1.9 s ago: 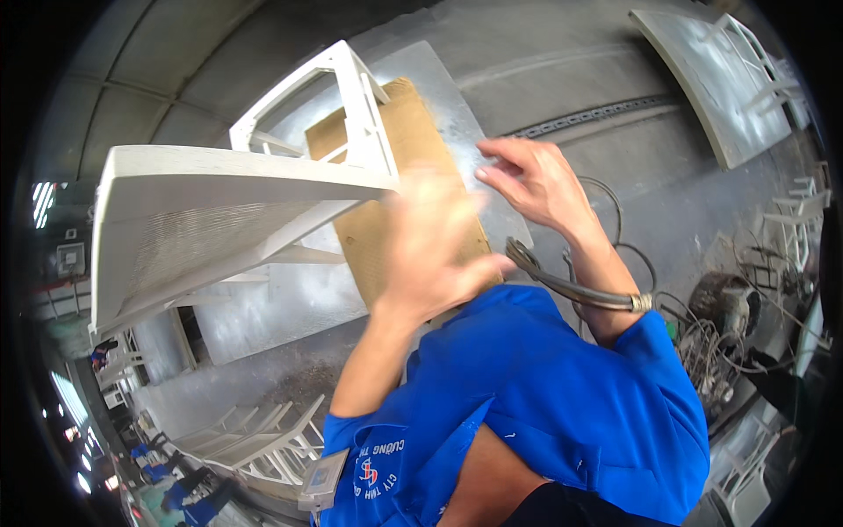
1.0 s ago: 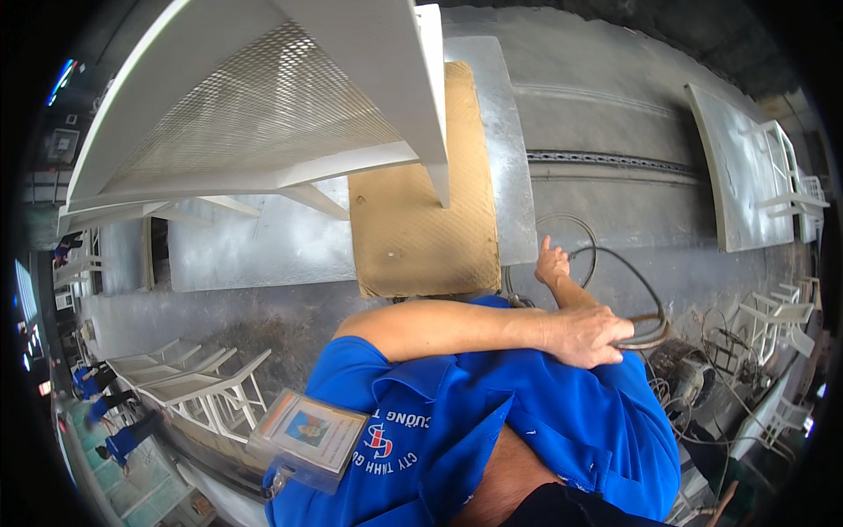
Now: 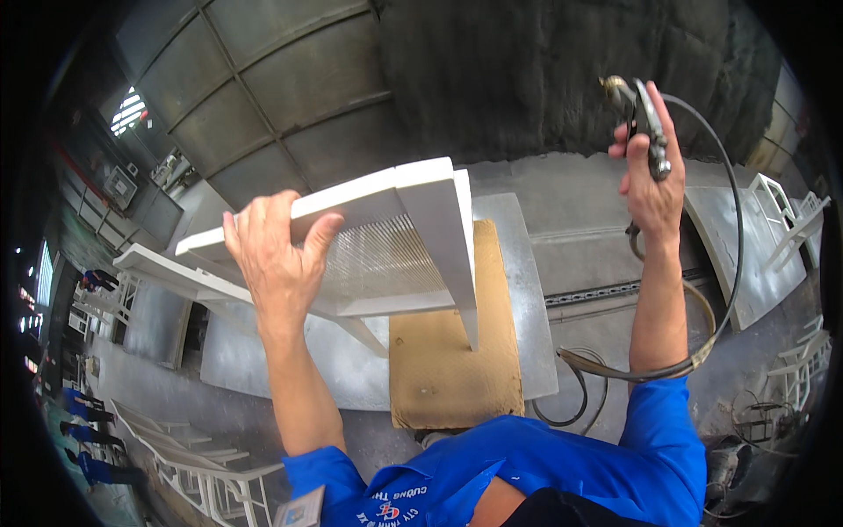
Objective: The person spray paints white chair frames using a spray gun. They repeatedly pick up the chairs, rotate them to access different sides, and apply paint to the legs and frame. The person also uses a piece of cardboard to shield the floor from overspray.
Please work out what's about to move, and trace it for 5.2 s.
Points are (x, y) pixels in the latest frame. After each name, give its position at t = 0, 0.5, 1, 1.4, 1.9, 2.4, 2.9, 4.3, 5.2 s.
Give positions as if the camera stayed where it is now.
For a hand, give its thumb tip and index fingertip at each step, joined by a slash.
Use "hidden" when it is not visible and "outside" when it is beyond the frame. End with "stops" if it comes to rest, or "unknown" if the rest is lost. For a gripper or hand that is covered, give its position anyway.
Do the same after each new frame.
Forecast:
white cane-back chair frame: (389, 257) (375, 309) (372, 354) (388, 378) (404, 374) (411, 366) (400, 371) (400, 363) (415, 273)
metal spray gun: (639, 121) (667, 99) (645, 191) (502, 318) (430, 303) (527, 314) (474, 336) (535, 296) (646, 383)
spray gun hoses: (685, 366) (691, 404) (657, 482) (640, 442) (600, 386) (654, 421) (651, 349) (674, 347) (575, 518)
left hand: (349, 215)/(294, 197) (361, 403)/(284, 362) (387, 467)/(308, 429) (384, 507)/(305, 467) (357, 509)/(288, 469) (341, 510)/(297, 483) (349, 524)/(311, 506) (237, 476)/(206, 456) (416, 197)/(416, 109)
right hand: (635, 130)/(646, 87) (659, 103)/(660, 53) (633, 213)/(646, 127) (492, 330)/(495, 289) (422, 322)/(417, 282) (516, 331)/(524, 289) (475, 349)/(451, 318) (540, 309)/(520, 274) (637, 409)/(672, 364)

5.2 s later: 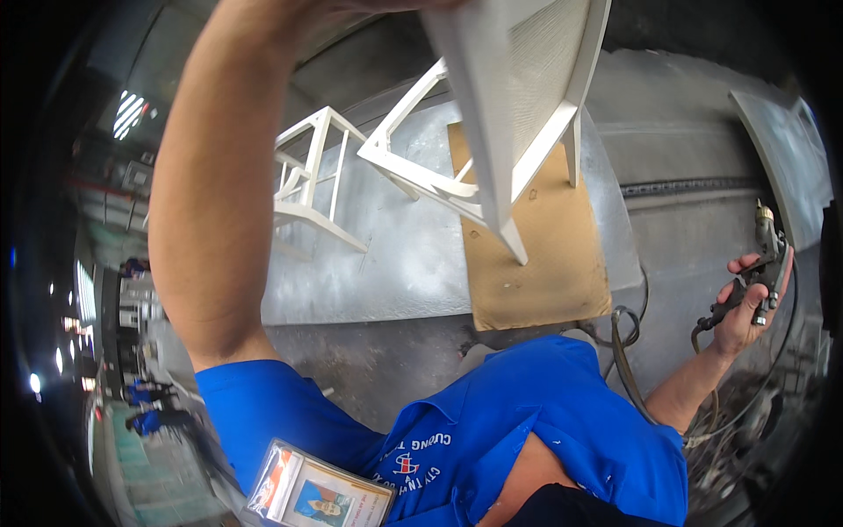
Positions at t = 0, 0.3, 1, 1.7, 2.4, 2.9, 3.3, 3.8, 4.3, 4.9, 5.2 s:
white cane-back chair frame: (494, 145) (504, 146) (504, 146) (504, 146) (504, 146) (504, 146) (504, 146) (504, 146) (489, 153) (507, 121) (506, 111)
metal spray gun: (764, 263) (647, 383) (437, 341) (413, 155) (422, 162) (390, 141) (363, 207) (478, 471) outside (641, 445) (691, 363)
spray gun hoses: (698, 428) outside (393, 496) (395, 341) (388, 344) (391, 316) (363, 392) outside outside outside (755, 485)
left hand: outside (312, 120)/(328, 105) (364, 313)/(366, 316) (326, 329)/(328, 332) (327, 315)/(330, 317) (321, 314)/(324, 315) (338, 322)/(341, 325) (430, 292)/(429, 290) (533, 176)/(506, 114) (527, 154)/(496, 146) (496, 114)/(467, 126)
right hand: (764, 290)/(780, 247) (629, 399)/(681, 368) (421, 347)/(453, 325) (401, 156)/(420, 133) (407, 157)/(434, 141) (376, 143)/(396, 121) (353, 217)/(363, 185) (459, 471)/(495, 459) outside (631, 476)/(651, 412) (673, 410)/(685, 349)

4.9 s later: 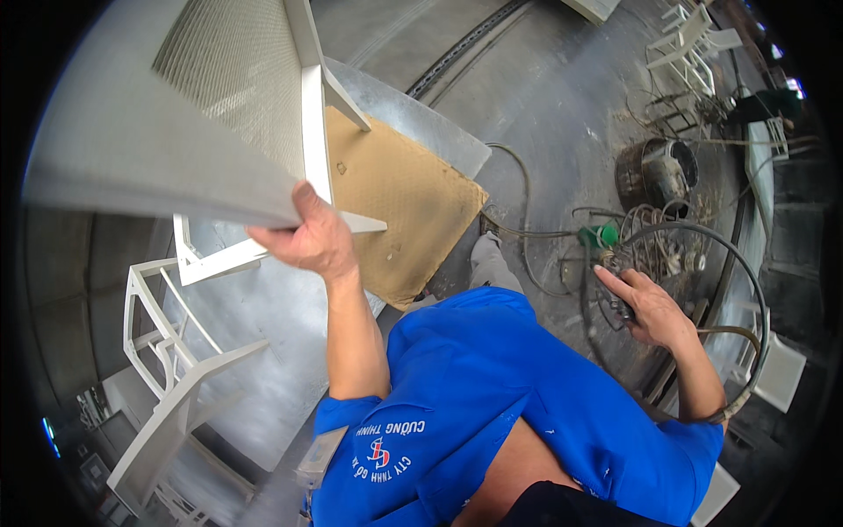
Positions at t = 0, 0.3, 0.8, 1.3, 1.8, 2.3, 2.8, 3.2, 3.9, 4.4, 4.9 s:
white cane-back chair frame: (263, 152) (252, 151) (257, 165) (302, 158) (377, 168) (376, 150) (352, 126) (357, 124) (369, 141) stops
metal spray gun: (616, 296) (597, 198) (563, 113) (490, 173) (498, 140) (504, 114) (509, 93) (531, 95) (561, 99) (600, 173) (606, 15)
spray gun hoses: (738, 398) (740, 240) (570, 153) (635, 136) (669, 134) (645, 100) (581, 55) (542, 40) (645, 95) (697, 176) (717, 170)
left hand: (301, 181)/(269, 196) (241, 176)/(228, 208) unknown
right hand: (631, 320)/(601, 270) (615, 244)/(582, 192) (413, 178)/(406, 139) (509, 129)/(491, 104) (544, 137)/(526, 100) (503, 97)/(494, 80) (437, 53)/(443, 55) (416, 44)/(428, 49) (528, 69)/(521, 58) (605, 179)/(603, 165) (596, 4)/outside

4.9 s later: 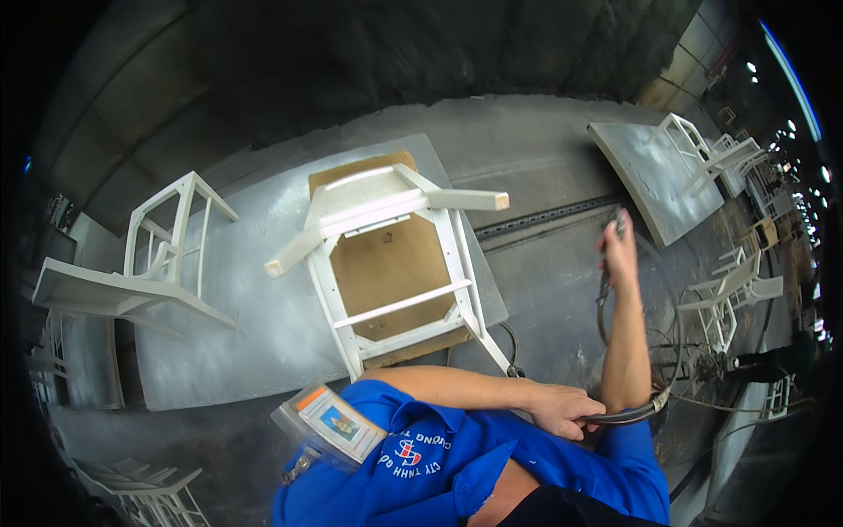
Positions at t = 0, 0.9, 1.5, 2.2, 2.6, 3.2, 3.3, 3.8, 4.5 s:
metal spray gun: (615, 237) outside (415, 7) (351, 179) (338, 184) (378, 165) (374, 166) (332, 178) (464, 60)
spray gun hoses: (639, 411) (659, 284) (508, 284) (473, 270) (440, 260) (457, 262) (456, 261) (443, 263) (549, 351)
left hand: (575, 437)/(583, 428) (495, 337)/(494, 326) (433, 375)/(433, 362) (412, 380)/(414, 373) (403, 377)/(408, 375) (411, 376)/(413, 373) (411, 376)/(413, 372) (417, 381)/(417, 372) (444, 394)/(448, 376)
right hand: (607, 224)/(621, 212) outside (391, 6)/outside (343, 187)/(342, 168) (330, 191)/(333, 174) (368, 168)/(375, 153) (365, 170)/(371, 154) (323, 183)/(329, 168) (445, 55)/(455, 33)

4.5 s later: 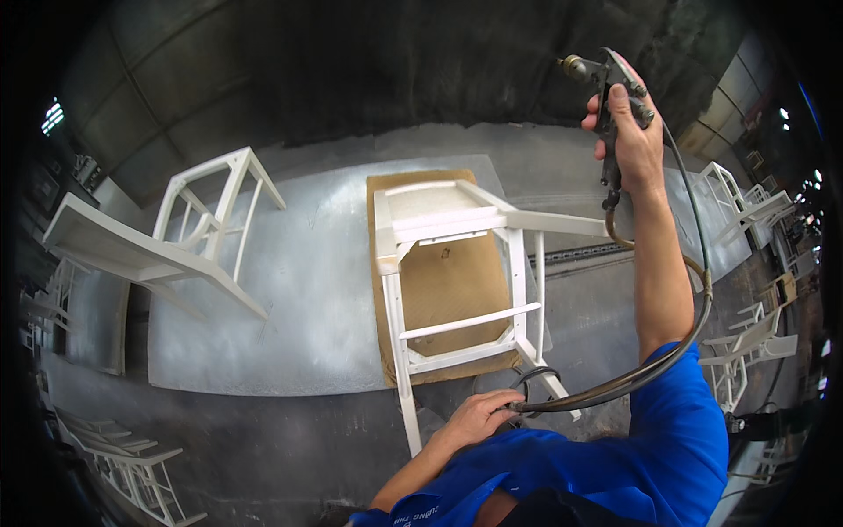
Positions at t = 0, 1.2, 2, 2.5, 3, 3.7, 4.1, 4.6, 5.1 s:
metal spray gun: (613, 92) (759, 300) (585, 305) (535, 322) (699, 255) (626, 311) (534, 297) (578, 283) (516, 289)
spray gun hoses: (652, 369) (730, 452) (655, 477) (636, 479) (675, 472) (680, 468) (639, 454) (646, 466) (623, 463)
left hand: (512, 416)/(520, 399) (801, 251)/(817, 264) (544, 462)/(562, 446) (532, 458)/(544, 451) (567, 462)/(574, 455) (565, 468)/(570, 457) (528, 476)/(534, 464) (527, 477)/(534, 466) (509, 480)/(517, 468)
right hand: (606, 83)/(602, 65) (775, 187)/(767, 157) (572, 315)/(580, 276) (522, 339)/(524, 295) (692, 265)/(696, 216) (621, 325)/(623, 279) (526, 311)/(526, 272) (566, 289)/(574, 256) (504, 301)/(507, 265)

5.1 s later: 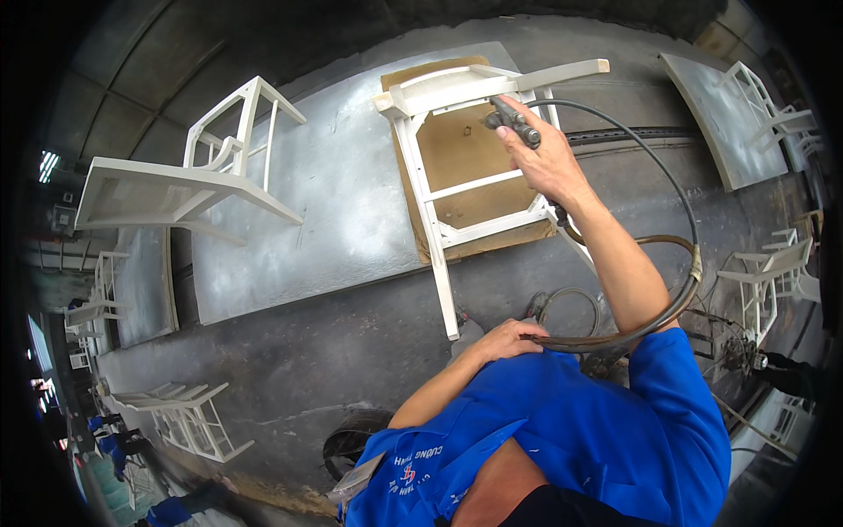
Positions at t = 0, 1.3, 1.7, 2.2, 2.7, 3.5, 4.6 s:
metal spray gun: (512, 123) (631, 166) (629, 193) (645, 129) (683, 178) (653, 274) (704, 286)
spray gun hoses: (652, 327) (711, 262) (712, 267) (722, 260) (729, 319) (640, 444) (753, 353)
left hand: (540, 350)/(547, 337) (655, 322)/(654, 311) (658, 318)/(656, 308) (651, 320)/(649, 309) (635, 336)/(639, 324) (540, 365)/(555, 354) (546, 221)/(549, 191)
right hand: (500, 131)/(502, 104) (631, 170)/(620, 150) (628, 196)/(617, 179) (646, 138)/(634, 116) (682, 188)/(675, 158) (641, 282)/(654, 250) (694, 302)/(708, 272)

